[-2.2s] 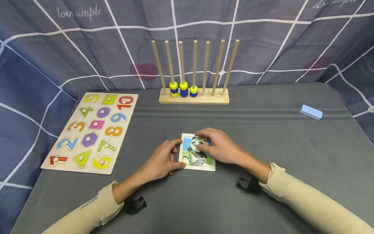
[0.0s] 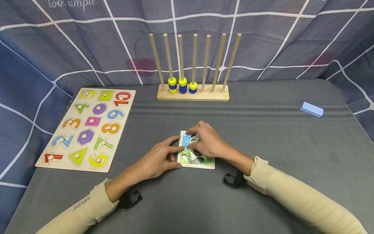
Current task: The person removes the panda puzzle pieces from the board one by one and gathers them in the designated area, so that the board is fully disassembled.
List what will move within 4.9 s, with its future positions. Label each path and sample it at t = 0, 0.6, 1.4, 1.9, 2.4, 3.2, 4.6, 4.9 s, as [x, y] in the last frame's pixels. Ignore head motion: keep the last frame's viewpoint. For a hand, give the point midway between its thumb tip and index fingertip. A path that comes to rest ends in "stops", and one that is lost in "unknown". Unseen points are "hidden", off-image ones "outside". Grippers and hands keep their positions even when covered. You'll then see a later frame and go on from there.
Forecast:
blue sky corner puzzle piece: [186, 139] [186, 139] [186, 138] [186, 138] [187, 139] [189, 137] [227, 137] [228, 137]
right hand: [186, 141] [186, 141] [187, 140] [187, 140] [187, 138] [191, 135] [229, 135] [229, 139]

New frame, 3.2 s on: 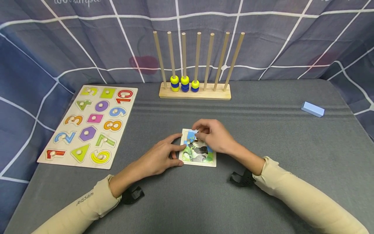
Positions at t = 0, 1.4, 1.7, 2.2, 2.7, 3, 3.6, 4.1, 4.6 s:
blue sky corner puzzle piece: [192, 135] [229, 135] stops
right hand: [193, 133] [231, 134] [231, 137] unknown

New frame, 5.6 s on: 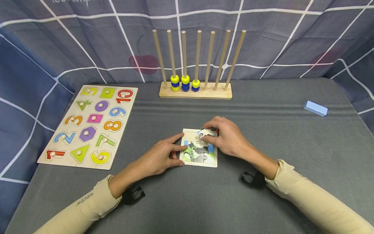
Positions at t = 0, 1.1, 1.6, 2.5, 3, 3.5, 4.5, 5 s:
panda face puzzle piece: [206, 133] [248, 135] stops
right hand: [201, 135] [245, 136] [243, 137] [243, 137] [241, 136] [225, 141] [205, 145] [206, 149]

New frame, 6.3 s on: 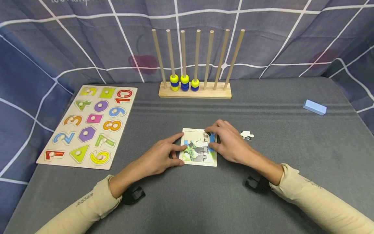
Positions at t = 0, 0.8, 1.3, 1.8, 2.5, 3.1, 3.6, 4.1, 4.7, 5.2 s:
panda ear and sky corner puzzle piece: [211, 138] [210, 137] [213, 137] [235, 137] [261, 136] stops
right hand: [206, 138] [207, 138] [211, 137] [234, 136] [260, 135] [261, 136] [261, 136] [259, 136] [259, 136] [245, 135]

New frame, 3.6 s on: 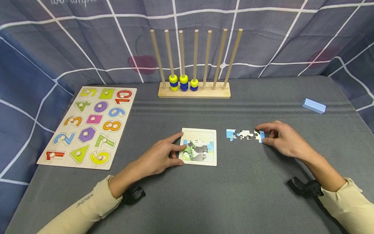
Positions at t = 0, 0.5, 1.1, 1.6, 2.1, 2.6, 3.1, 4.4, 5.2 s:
right hand: [260, 135] [259, 135] [259, 135] [244, 134] [212, 142] [192, 146] [190, 148] stops

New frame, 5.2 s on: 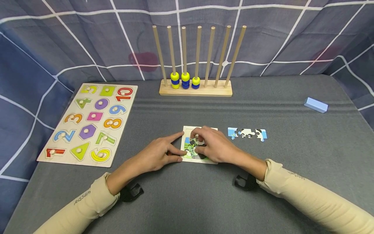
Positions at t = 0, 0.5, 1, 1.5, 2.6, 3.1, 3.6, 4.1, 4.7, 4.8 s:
blue and green bamboo puzzle piece: [190, 142] [190, 143] [192, 142] [214, 143] [234, 146] [234, 147] [232, 146] hidden hidden hidden
right hand: [191, 146] [192, 145] [195, 142] [217, 143] [239, 146] [238, 146] [231, 147] [208, 144] [199, 147] [198, 147]

